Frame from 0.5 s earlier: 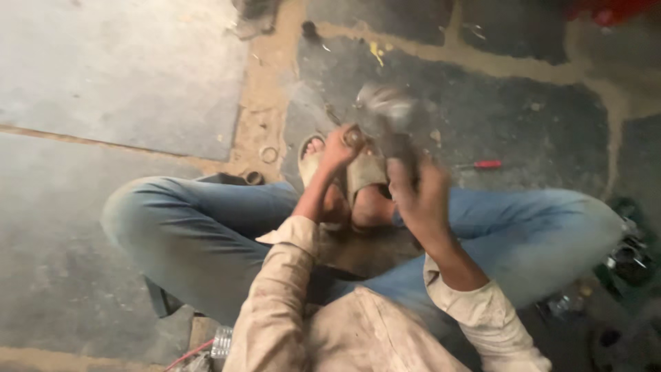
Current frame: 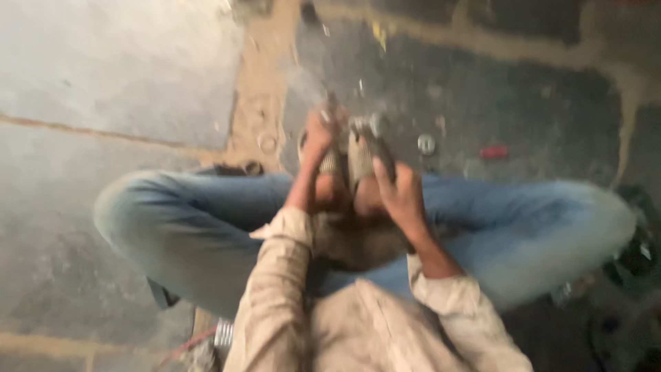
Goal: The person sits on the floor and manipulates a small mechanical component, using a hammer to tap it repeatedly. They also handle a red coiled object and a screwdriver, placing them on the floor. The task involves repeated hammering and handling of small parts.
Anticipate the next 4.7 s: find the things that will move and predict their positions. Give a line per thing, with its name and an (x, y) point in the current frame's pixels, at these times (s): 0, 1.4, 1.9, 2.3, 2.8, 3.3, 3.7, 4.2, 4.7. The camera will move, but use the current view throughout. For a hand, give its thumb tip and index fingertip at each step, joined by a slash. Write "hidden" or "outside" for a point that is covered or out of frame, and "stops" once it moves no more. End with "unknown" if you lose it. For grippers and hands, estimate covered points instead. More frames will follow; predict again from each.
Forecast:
steel hammer with dark handle: (380, 155) (383, 163) (379, 159) (539, 168) (518, 119) (464, 117) (380, 159) (389, 168) (384, 170)
small metal shaft component: (326, 116) (335, 125) (339, 124) (343, 118) (337, 112) (349, 118) (345, 118) (309, 108) (326, 117)
left hand: (346, 109)/(335, 100) (351, 122)/(343, 126) (352, 120)/(347, 120) (359, 115)/(350, 120) (354, 107)/(346, 112) (366, 116)/(360, 116) (360, 109)/(353, 89) (330, 100)/(327, 107) (344, 114)/(339, 117)
right hand: (376, 163)/(384, 175) (382, 160)/(377, 183) (375, 161)/(378, 178) (429, 168)/(418, 155) (466, 164)/(453, 149) (422, 151)/(419, 154) (375, 166)/(385, 161) (395, 160)/(384, 180) (388, 163)/(379, 183)

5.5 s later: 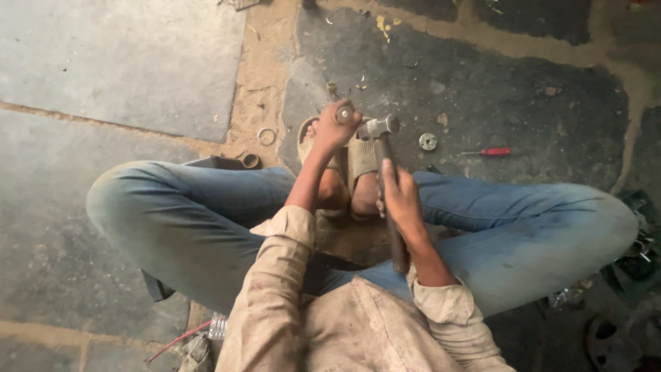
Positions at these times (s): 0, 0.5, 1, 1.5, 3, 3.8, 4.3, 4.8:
steel hammer with dark handle: (385, 166) (557, 199) (522, 241) (409, 162) (383, 151) (550, 192) (530, 220) (474, 127)
small metal shaft component: (344, 114) (361, 119) (358, 117) (357, 116) (338, 116) (352, 111) (358, 115) (332, 101)
left hand: (358, 114)/(350, 117) (373, 120)/(365, 119) (371, 120)/(363, 113) (370, 116)/(364, 111) (355, 112)/(348, 111) (367, 113)/(359, 116) (370, 115)/(365, 113) (351, 97)/(343, 101)
right hand: (388, 163)/(380, 182) (440, 177)/(431, 167) (423, 181)/(419, 180) (391, 161)/(394, 168) (378, 154)/(383, 161) (416, 170)/(405, 169) (425, 170)/(417, 166) (466, 157)/(444, 156)

